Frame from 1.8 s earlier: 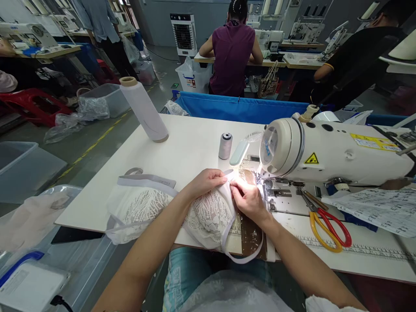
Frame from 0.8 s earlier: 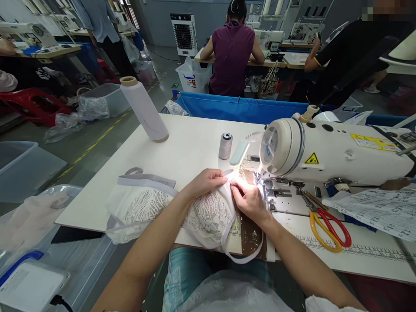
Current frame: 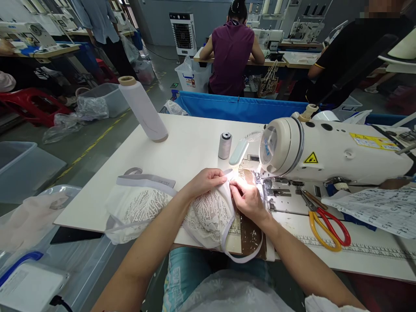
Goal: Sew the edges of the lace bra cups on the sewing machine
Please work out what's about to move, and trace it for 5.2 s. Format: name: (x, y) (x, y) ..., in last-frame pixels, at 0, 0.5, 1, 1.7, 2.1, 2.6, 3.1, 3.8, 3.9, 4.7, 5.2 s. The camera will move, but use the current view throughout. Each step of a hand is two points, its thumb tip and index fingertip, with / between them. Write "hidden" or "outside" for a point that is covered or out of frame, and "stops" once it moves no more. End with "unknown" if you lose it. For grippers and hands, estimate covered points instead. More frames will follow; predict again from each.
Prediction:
right hand: (232, 186)/(228, 190) (232, 186)/(228, 189) (232, 185)/(228, 188) (232, 186)/(228, 189) (232, 185)/(228, 189) (232, 186)/(231, 189) (233, 185)/(233, 185) (238, 183)/(236, 187) stops

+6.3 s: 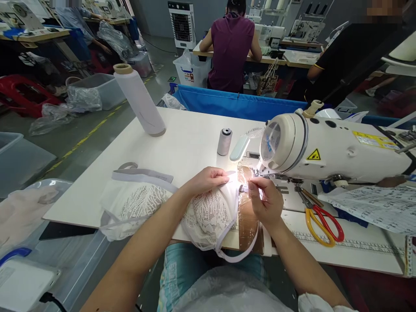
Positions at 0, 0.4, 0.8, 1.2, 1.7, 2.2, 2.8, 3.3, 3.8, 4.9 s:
right hand: (251, 185)/(248, 183) (253, 184)/(250, 181) (244, 183)/(241, 183) (241, 185)/(237, 180) (243, 183)/(239, 178) (239, 181)/(234, 179) stops

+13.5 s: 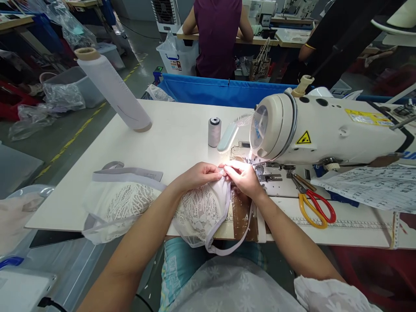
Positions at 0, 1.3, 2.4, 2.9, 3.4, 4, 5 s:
right hand: (224, 167)/(218, 167) (224, 167)/(219, 167) (224, 167)/(219, 167) (225, 167)/(220, 167) (225, 168)/(219, 168) (225, 169)/(218, 167) (225, 176)/(215, 171)

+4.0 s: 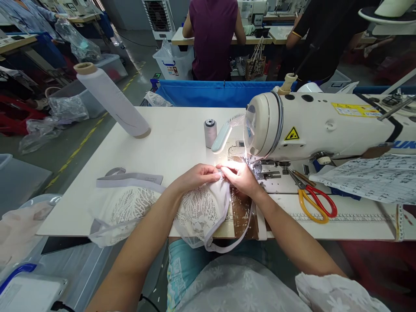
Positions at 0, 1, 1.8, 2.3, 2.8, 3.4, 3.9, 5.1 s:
left hand: (222, 177)/(211, 182) (218, 172)/(210, 177) (217, 172)/(209, 178) (219, 172)/(209, 177) (219, 171)/(204, 175) (218, 171)/(207, 176) (215, 166)/(208, 174) (215, 164)/(212, 173)
right hand: (223, 169)/(216, 168) (222, 176)/(212, 171) (219, 178)/(214, 177) (221, 178)/(213, 176) (223, 179)/(213, 178) (223, 176)/(214, 174) (227, 168)/(228, 171) (219, 182)/(219, 186)

